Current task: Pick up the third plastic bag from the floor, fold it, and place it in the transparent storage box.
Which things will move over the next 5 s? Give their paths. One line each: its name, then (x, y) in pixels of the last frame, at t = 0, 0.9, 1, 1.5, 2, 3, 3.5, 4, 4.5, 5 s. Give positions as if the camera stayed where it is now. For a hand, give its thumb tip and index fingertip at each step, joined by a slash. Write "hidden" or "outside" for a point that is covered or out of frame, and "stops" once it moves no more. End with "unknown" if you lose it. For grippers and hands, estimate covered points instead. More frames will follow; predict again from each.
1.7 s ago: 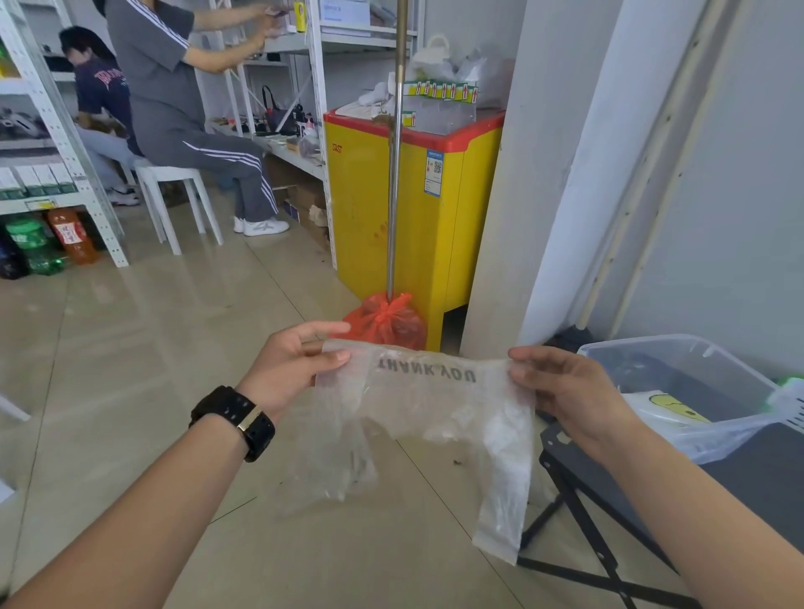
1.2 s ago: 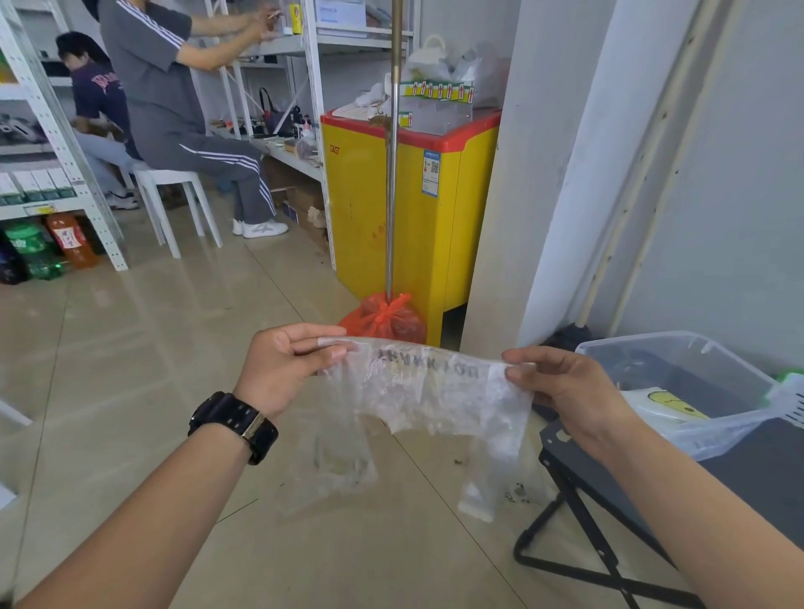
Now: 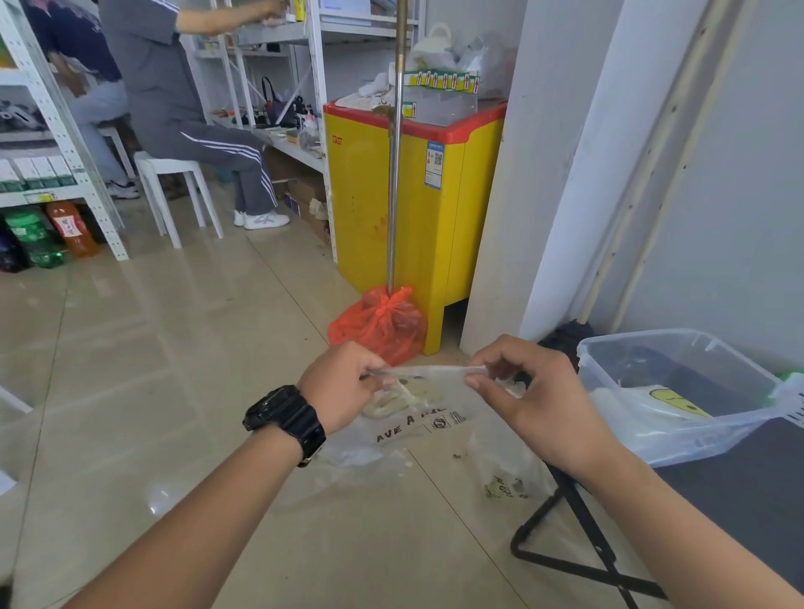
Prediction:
translucent smiley-face plastic bag: (425, 404) (421, 360) (419, 361) (437, 425) (465, 434) (429, 412) (435, 399) (441, 410) (452, 419) (494, 376)
left hand: (398, 373)/(394, 398) (356, 344)/(363, 340) (350, 346)/(355, 344) (343, 356)/(388, 361) (406, 345)/(395, 367) (415, 376)/(411, 384) (437, 387)/(437, 373) (434, 387)/(436, 378) (435, 386)/(419, 400) (405, 371)/(402, 395)
right hand: (465, 377)/(468, 376) (483, 374)/(471, 376) (490, 371)/(471, 363) (515, 348)/(493, 347) (470, 373)/(474, 368) (469, 385)/(471, 373) (462, 372)/(448, 381) (464, 365)/(463, 369) (483, 354)/(482, 351) (551, 323)/(552, 319)

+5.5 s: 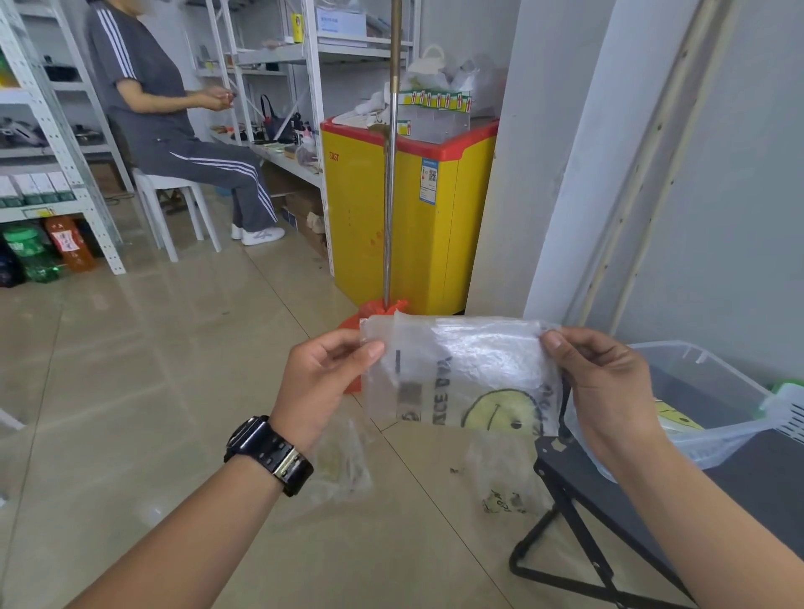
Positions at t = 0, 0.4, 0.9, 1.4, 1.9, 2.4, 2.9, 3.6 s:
translucent smiley-face plastic bag: (462, 374) (453, 375) (445, 384) (423, 455) (410, 440) (425, 438) (418, 470) (433, 470)
left hand: (389, 353)/(383, 345) (398, 352)/(388, 351) (388, 350)/(363, 315) (448, 408)/(436, 396) (425, 375)/(414, 376) (422, 361)/(415, 368) (422, 377)/(419, 360) (428, 358)/(425, 371)
right hand: (552, 338)/(542, 331) (545, 342)/(535, 338) (526, 341)/(535, 328) (439, 386)/(440, 378) (451, 397)/(450, 394) (442, 412)/(446, 399) (450, 403)/(462, 417) (428, 404)/(432, 410)

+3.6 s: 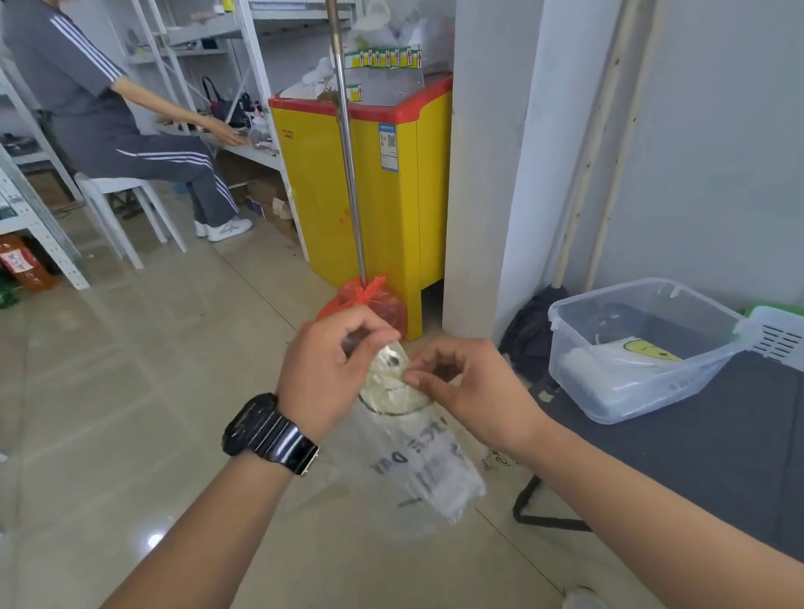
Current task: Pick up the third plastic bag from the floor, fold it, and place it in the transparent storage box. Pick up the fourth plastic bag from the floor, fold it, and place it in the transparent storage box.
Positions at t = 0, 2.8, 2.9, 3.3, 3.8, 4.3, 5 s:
translucent smiley-face plastic bag: (412, 439) (445, 368) (440, 400) (627, 327) (645, 348) stops
translucent smiley-face plastic bag: (498, 460) (498, 460) (498, 460) (498, 460) (498, 460) (447, 393) (351, 388)
right hand: (406, 374)/(411, 379) (473, 318)/(447, 332) (477, 346)/(470, 354) (668, 301)/(678, 319) (435, 407)/(442, 404) (458, 416)/(460, 416) (494, 328)/(483, 339)

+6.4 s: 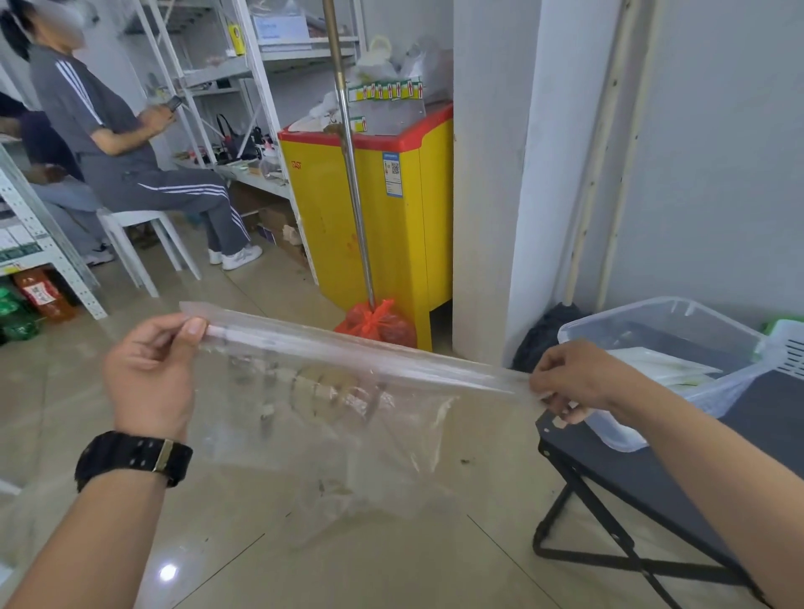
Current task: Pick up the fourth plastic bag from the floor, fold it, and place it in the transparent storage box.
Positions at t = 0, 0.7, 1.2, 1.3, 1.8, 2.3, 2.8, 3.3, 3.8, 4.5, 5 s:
translucent smiley-face plastic bag: (345, 402) (368, 455) (362, 445) (383, 437) (420, 428) (360, 422) hidden (312, 442) hidden hidden hidden
left hand: (199, 319)/(198, 317) (342, 377)/(342, 374) (360, 428)/(352, 422) (356, 441)/(352, 442) (290, 374)/(294, 401) (373, 371)/(378, 367) (308, 357)/(317, 363) (317, 390)/(304, 355) (295, 388)/(304, 395) (315, 388)/(319, 372) (305, 384)/(308, 372)
right hand: (541, 393)/(542, 390) (460, 354)/(466, 317) (492, 310)/(491, 318) (512, 303)/(508, 311) (534, 298)/(534, 304) (495, 285)/(539, 248) (463, 375)/(465, 380) (488, 355)/(485, 336) (489, 344)/(484, 365) (479, 359)/(471, 344) (480, 373)/(474, 365)

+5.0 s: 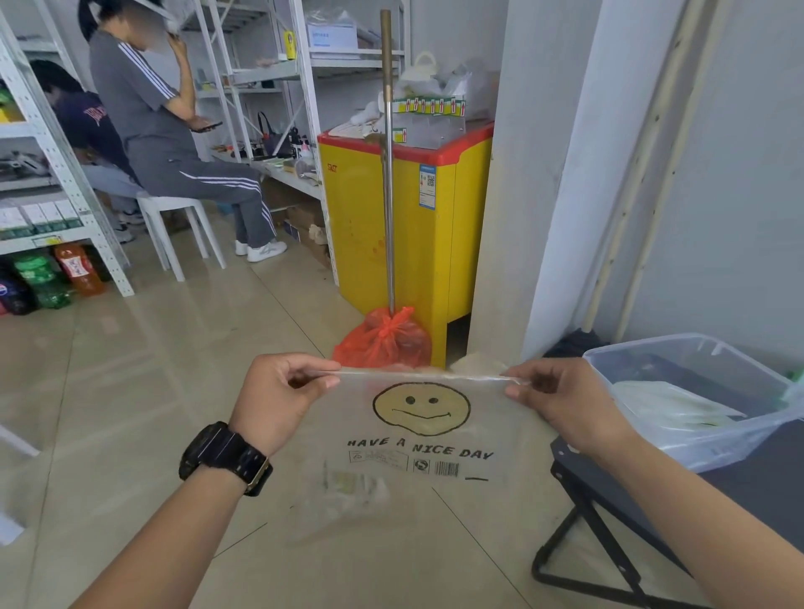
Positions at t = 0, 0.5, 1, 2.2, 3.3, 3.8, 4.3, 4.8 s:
translucent smiley-face plastic bag: (422, 424) (452, 434) (451, 446) (417, 427) (444, 475) (379, 445) (451, 424) (446, 426)
left hand: (336, 379)/(341, 368) (381, 405)/(383, 394) (397, 402)/(396, 412) (356, 387)/(365, 364) (399, 378)/(382, 402) (352, 347)/(340, 368) (407, 361)/(403, 353) (433, 392)/(418, 339)
right hand: (506, 388)/(500, 380) (501, 355)/(497, 373) (499, 356)/(482, 378) (480, 411)/(474, 388) (445, 406)/(451, 429) (487, 466)/(491, 473) (454, 396)/(454, 395) (460, 401)/(456, 383)

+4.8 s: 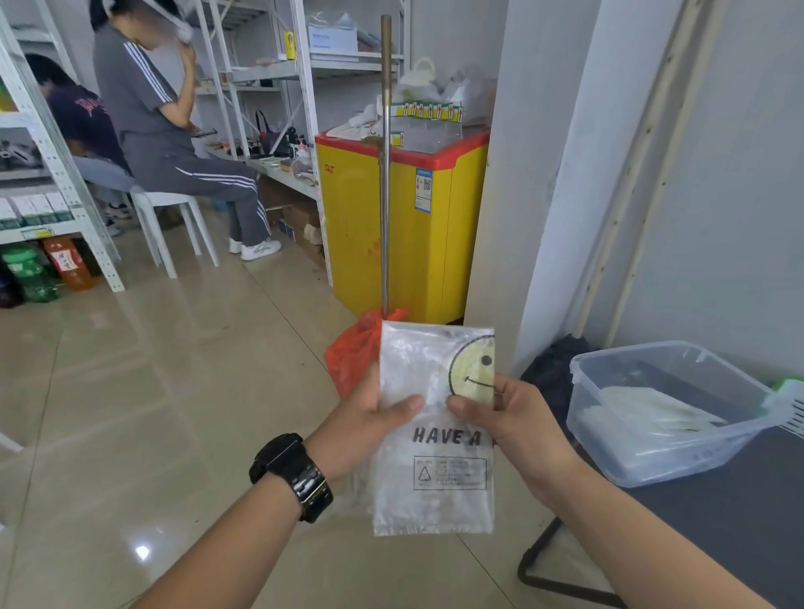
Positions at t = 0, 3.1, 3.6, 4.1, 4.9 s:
translucent smiley-face plastic bag: (436, 427) hidden hidden (446, 411) (640, 415)

